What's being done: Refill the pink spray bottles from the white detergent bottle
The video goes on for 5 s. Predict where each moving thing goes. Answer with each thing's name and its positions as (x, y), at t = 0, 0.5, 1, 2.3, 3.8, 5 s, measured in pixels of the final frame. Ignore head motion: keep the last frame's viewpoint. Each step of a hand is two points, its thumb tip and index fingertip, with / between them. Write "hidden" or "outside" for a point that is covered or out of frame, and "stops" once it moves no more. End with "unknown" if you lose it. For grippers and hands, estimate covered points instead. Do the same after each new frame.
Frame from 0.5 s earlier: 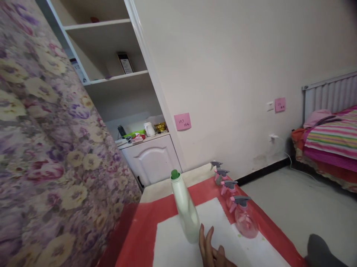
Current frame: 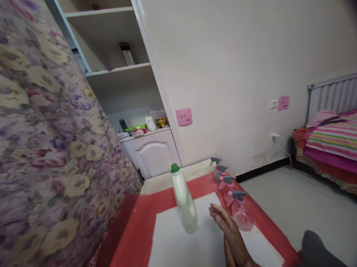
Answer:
left hand: (223, 223)/(224, 207) (219, 226)/(209, 209) (214, 230)/(201, 214) (222, 234)/(200, 215) (216, 233)/(195, 214) (186, 216)/(181, 209)
right hand: (217, 215)/(211, 207) (216, 232)/(210, 213) (220, 232)/(221, 207) (224, 231)/(226, 203) (225, 236)/(228, 202) (231, 242)/(228, 240)

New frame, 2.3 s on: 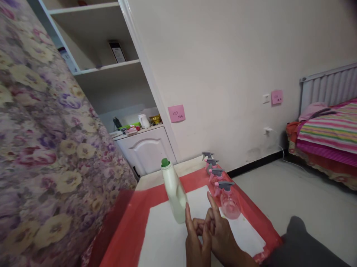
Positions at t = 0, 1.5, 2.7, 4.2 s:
left hand: (203, 222)/(185, 206) (198, 222)/(181, 206) (174, 208)/(170, 202) (178, 206)/(172, 200)
right hand: (204, 220)/(209, 194) (208, 224)/(212, 194) (214, 231)/(211, 229) (229, 212)/(231, 190)

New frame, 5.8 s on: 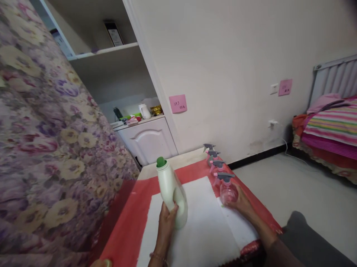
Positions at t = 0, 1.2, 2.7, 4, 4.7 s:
round clear pink spray bottle body: (229, 194) (208, 227) (210, 232) (209, 229) (208, 225)
grey and pink spray trigger head with tube: (224, 178) (201, 210) (199, 209) (198, 210) (195, 205)
left hand: (178, 204)/(175, 200) (209, 223)/(204, 214) (206, 218)/(206, 211) (207, 217)/(206, 216) (203, 214)/(202, 213)
right hand: (228, 202)/(230, 183) (209, 226)/(211, 215) (210, 248)/(204, 213) (206, 230)/(209, 215) (206, 237)/(206, 213)

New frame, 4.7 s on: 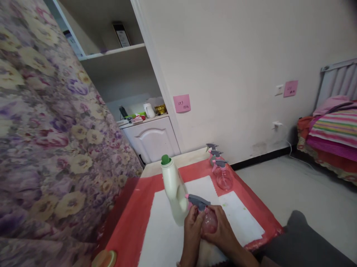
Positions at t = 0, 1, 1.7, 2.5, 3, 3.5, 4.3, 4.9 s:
round clear pink spray bottle body: (209, 222) (208, 223) (208, 223) (212, 226) (212, 229) (198, 198) (179, 156) (176, 154)
grey and pink spray trigger head with tube: (197, 202) (186, 197) (183, 203) (160, 225) (159, 232) stops
left hand: (205, 211)/(204, 210) (195, 203)/(192, 197) (193, 212)/(188, 202) (150, 240)/(158, 231) (144, 253)/(155, 235) (145, 248)/(157, 232) (153, 242)/(160, 231) (154, 243)/(161, 232)

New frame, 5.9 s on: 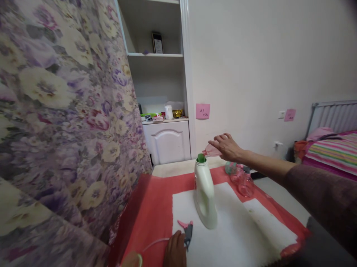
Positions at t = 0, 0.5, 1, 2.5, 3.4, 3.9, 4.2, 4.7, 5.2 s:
round clear pink spray bottle body: (213, 150) (213, 149) (212, 149) (211, 148) (207, 145) (213, 145) (212, 147) (218, 158) (242, 224)
right hand: (223, 152)/(209, 143) (223, 150)/(209, 143) (222, 149)/(208, 143) (218, 145)/(206, 142) (208, 147)/(201, 146) (208, 156)/(198, 154) (211, 154)/(203, 152) (225, 165)/(216, 148) (243, 235)/(239, 209)

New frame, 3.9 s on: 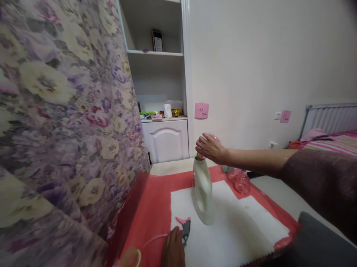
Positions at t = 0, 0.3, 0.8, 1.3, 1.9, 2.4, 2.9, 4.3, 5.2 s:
round clear pink spray bottle body: (212, 143) (211, 145) (216, 156) (238, 219) (239, 219) (240, 219) (240, 219) stops
grey and pink spray trigger head with tube: (186, 228) (186, 228) (186, 228) (186, 228) (189, 209) (211, 185) (231, 187) (236, 196) (235, 195)
left hand: (177, 243)/(182, 232) (178, 242)/(182, 232) (175, 240)/(181, 230) (173, 240)/(179, 228) (182, 222)/(182, 211) (222, 194)/(208, 190) (243, 194)/(228, 190) (248, 202)/(239, 199) (245, 203)/(238, 201)
right hand: (207, 153)/(196, 152) (209, 152)/(202, 150) (223, 163)/(215, 147) (239, 230)/(235, 205) (243, 232)/(236, 205) (244, 234)/(236, 205) (245, 233)/(237, 204) stops

